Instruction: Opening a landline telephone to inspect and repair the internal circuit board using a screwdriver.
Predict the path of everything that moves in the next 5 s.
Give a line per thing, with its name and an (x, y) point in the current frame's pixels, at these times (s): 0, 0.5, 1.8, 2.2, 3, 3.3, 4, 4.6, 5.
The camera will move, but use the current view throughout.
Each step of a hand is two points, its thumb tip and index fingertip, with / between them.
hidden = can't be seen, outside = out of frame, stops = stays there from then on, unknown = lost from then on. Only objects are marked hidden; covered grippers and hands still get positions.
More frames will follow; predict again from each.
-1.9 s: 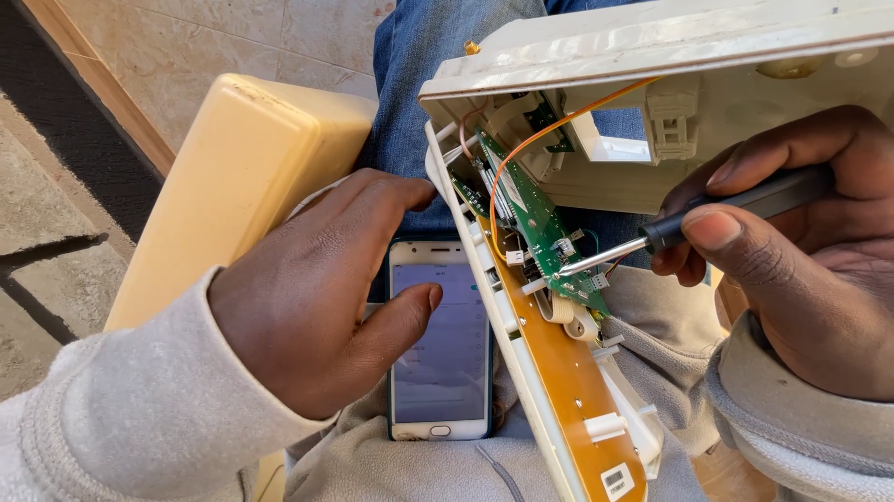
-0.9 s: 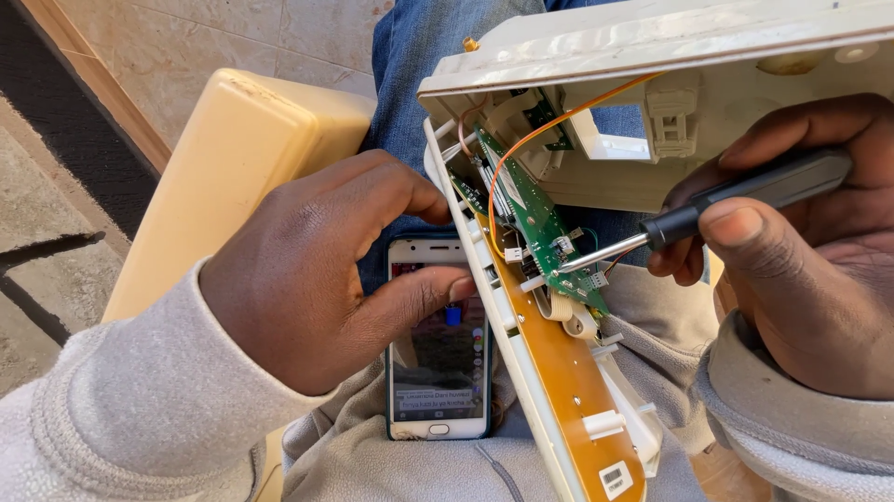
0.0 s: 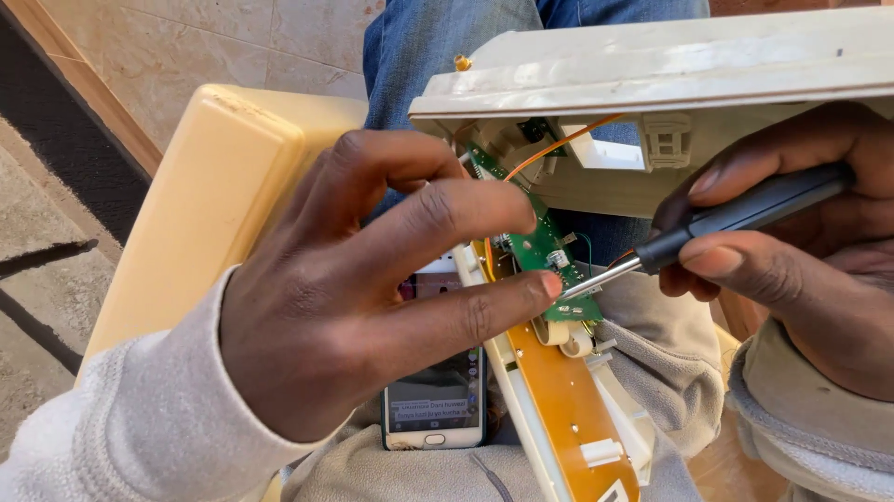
black-handled screwdriver: (712, 227) (717, 228) (673, 245) (660, 254) (686, 245) (688, 244) (706, 266) (734, 268) (660, 275)
telephone body with circuit boards: (548, 335) (549, 329) (542, 326) (542, 325) (547, 328) (545, 326) (547, 322) (537, 321) (528, 318)
left hand: (493, 267)/(538, 270) (502, 296)/(555, 271) (520, 292)/(544, 276) (516, 302)/(545, 276) (511, 326)/(538, 267) (524, 328)/(499, 275) (518, 314)/(497, 268) (424, 250)/(490, 258) (479, 223)/(485, 235)
right hand: (691, 243)/(718, 185) (669, 247)/(723, 191) (675, 262)/(668, 212) (697, 288)/(681, 265) (683, 261)/(703, 206) (702, 250)/(697, 208) (675, 325)/(684, 252) (707, 301)/(654, 242) (541, 336)/(647, 312)

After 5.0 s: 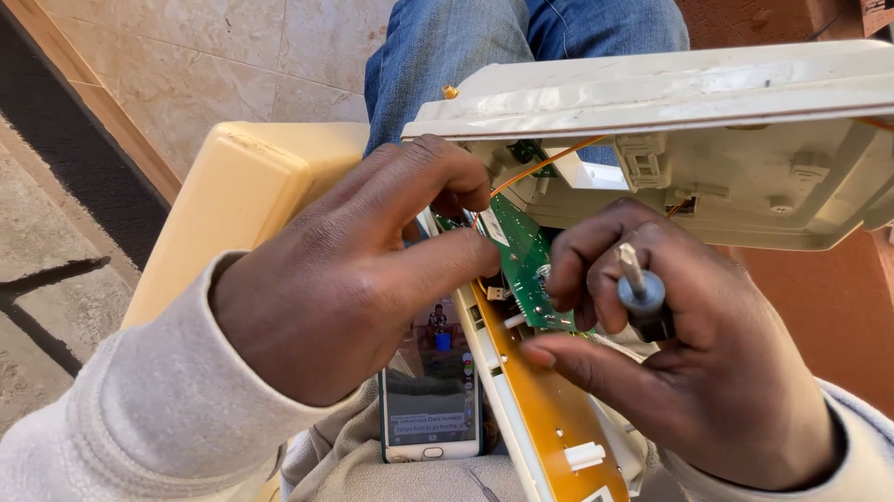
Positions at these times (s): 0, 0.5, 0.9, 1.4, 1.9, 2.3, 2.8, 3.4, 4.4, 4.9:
black-handled screwdriver: (643, 296) (641, 304) (649, 307) (668, 303) (668, 319) (657, 342) (662, 352) (664, 334) (658, 299) (680, 287)
white telephone back cover: (654, 132) (650, 139) (645, 140) (634, 141) (631, 142) (613, 146) (614, 146) (617, 146) (619, 150) (618, 138)
left hand: (476, 248)/(482, 259) (487, 298)/(494, 295) (492, 305)/(483, 302) (511, 290)/(483, 299) (495, 297)/(491, 297) (480, 293)/(476, 288) (489, 295)/(469, 315) (464, 279)/(470, 292) (491, 300)/(473, 318) (485, 277)/(492, 275)
right hand: (536, 352)/(632, 330) (525, 348)/(620, 332) (524, 343)/(625, 343) (536, 327)/(638, 336) (536, 327)/(632, 350) (527, 335)/(618, 364) (529, 336)/(621, 368) (532, 331)/(622, 353) (537, 339)/(630, 337) (542, 323)/(638, 333)

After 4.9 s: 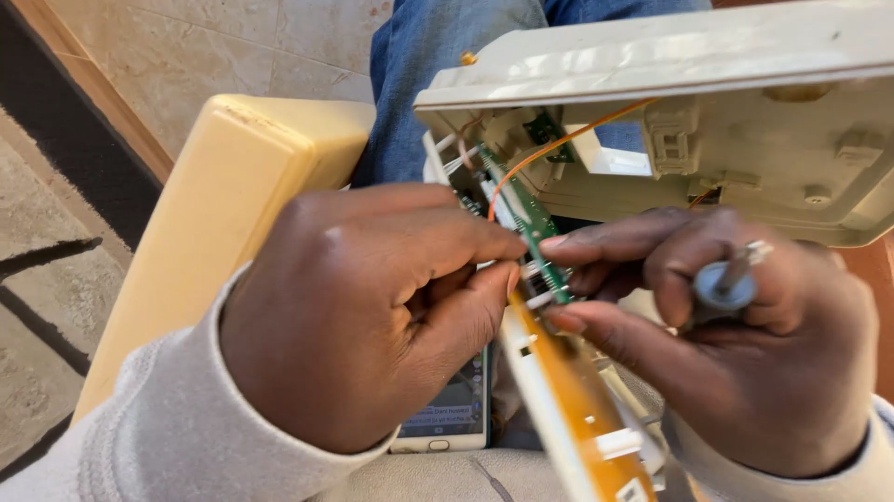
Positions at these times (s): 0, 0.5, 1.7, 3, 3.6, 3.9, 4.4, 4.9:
black-handled screwdriver: (724, 286) (760, 265) (758, 252) (735, 240) (747, 234) (740, 227) (752, 219) (732, 205)
white telephone back cover: (668, 119) (676, 113) (708, 108) (691, 113) (692, 120) (681, 115) (707, 122) (697, 170)
telephone body with circuit boards: (556, 323) (573, 317) (572, 325) (564, 336) (565, 343) (562, 340) (574, 338) (570, 357)
left hand: (510, 271)/(517, 270) (530, 271)/(538, 270) (554, 291)/(550, 272) (556, 271)/(547, 283) (563, 271)/(551, 284) (560, 271)/(547, 285) (579, 291)/(564, 291) (566, 319)/(574, 307)
right hand: (566, 321)/(674, 335) (604, 317)/(702, 307) (794, 270)/(810, 193) (792, 202)/(778, 165) (716, 210)/(775, 147) (746, 239)/(764, 128) (697, 218)/(773, 117) (727, 205)/(783, 111)

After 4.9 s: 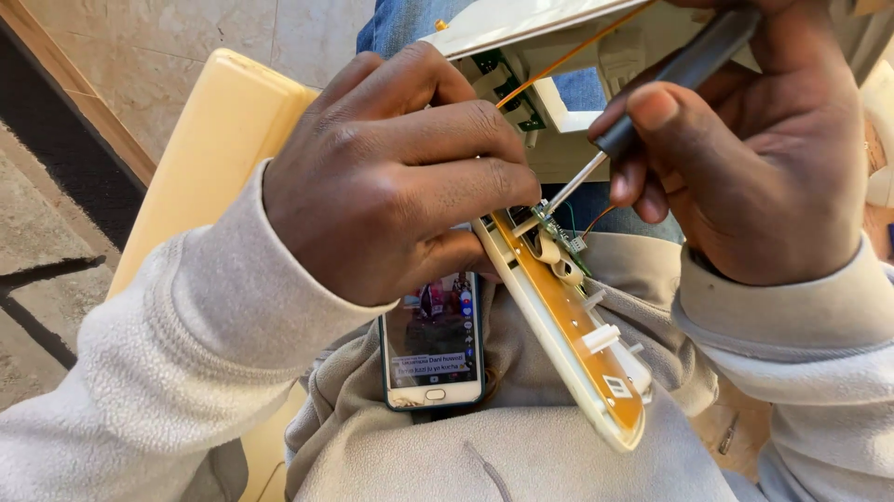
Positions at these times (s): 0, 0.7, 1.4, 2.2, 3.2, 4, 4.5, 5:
black-handled screwdriver: (657, 100) (659, 137) (655, 134) (754, 133) hidden outside outside outside
white telephone back cover: (615, 56) (646, 66) (647, 55) (626, 78) (651, 77) (665, 67) (665, 76) (669, 78)
left hand: (530, 221)/(531, 193) (513, 234)/(525, 192) (521, 238)/(523, 202) (519, 228)/(540, 190) (494, 243)/(532, 192) (461, 71)/(447, 76) (479, 117)/(426, 101) (448, 115)/(438, 86)
right hand: (649, 93)/(685, 16) (676, 136)/(674, 94) (646, 113)/(675, 91) (786, 90)/(746, 64) (892, 64)/(854, 82) (768, 83)/outside (795, 103)/outside (775, 127)/outside

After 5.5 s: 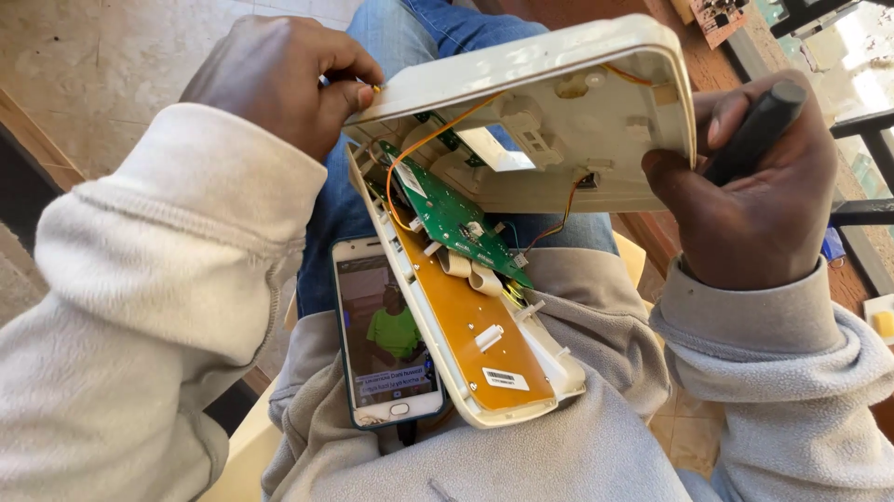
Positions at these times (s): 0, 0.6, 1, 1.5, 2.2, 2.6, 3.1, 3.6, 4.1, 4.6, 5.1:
black-handled screwdriver: (754, 130) (747, 142) (747, 139) (740, 135) (736, 158) (746, 165) (743, 162) (765, 169) (621, 189) (627, 159) (664, 154)
white telephone back cover: (545, 119) (543, 128) (547, 121) (545, 121) (541, 108) (543, 109) (553, 111) (546, 120) (542, 93) (549, 39) (621, 106)
telephone body with circuit boards: (461, 276) (461, 276) (461, 276) (461, 276) (461, 276) (461, 276) (461, 276) (461, 276) (461, 276) (466, 263) (530, 259)
left hand: (359, 86)/(375, 77) (378, 88)/(367, 101) (371, 80)/(372, 91) (376, 108)/(390, 90) (362, 124)/(405, 90) (370, 121)/(436, 43) (465, 144)/(487, 27) (473, 85)/(457, 78) (437, 42)/(424, 66) (409, 32)/(408, 7) (491, 118)/(489, 74)
right hand: (663, 161)/(725, 137) (663, 172)/(718, 148) (662, 162)/(718, 147) (655, 160)/(712, 152) (646, 186)/(716, 176) (653, 186)/(729, 186) (659, 180)/(733, 190) (654, 210)/(745, 188) (577, 198)/(562, 212) (578, 180)/(582, 166) (604, 169)/(608, 151)

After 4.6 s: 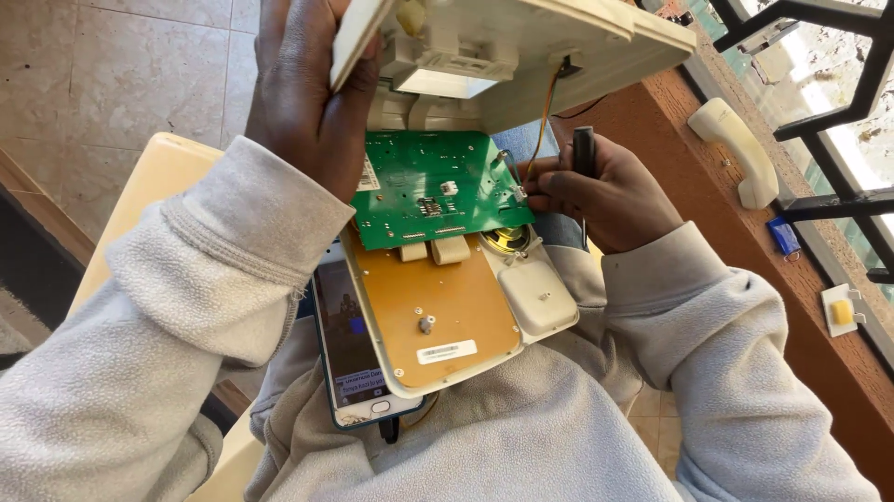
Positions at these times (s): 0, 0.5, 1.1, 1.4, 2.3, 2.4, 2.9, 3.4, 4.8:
black-handled screwdriver: (584, 160) (617, 154) hidden hidden hidden hidden (666, 196) hidden (675, 219)
white telephone back cover: (496, 49) (562, 105) (555, 123) (555, 131) (549, 132) (548, 130) (548, 124) (545, 132) (655, 90)
telephone body with circuit boards: (436, 258) (496, 253) (494, 249) (491, 250) (487, 250) (486, 249) (486, 245) (473, 257) (604, 265)
left hand: (369, 44)/(368, 23) (448, 120)/(445, 80) (476, 138)/(465, 96) (465, 154)/(468, 101) (476, 145)/(463, 108) (477, 140)/(457, 109) (462, 151)/(459, 92) (454, 148)/(457, 103) (686, 153)/(591, 73)
right hand: (541, 181)/(544, 168) (565, 170)/(567, 154) (557, 145)/(556, 142) (538, 154)/(542, 142) (511, 183)/(511, 142) (516, 189)/(512, 147) (619, 169)/(604, 127) (483, 255)/(499, 242) (612, 224)/(601, 204)

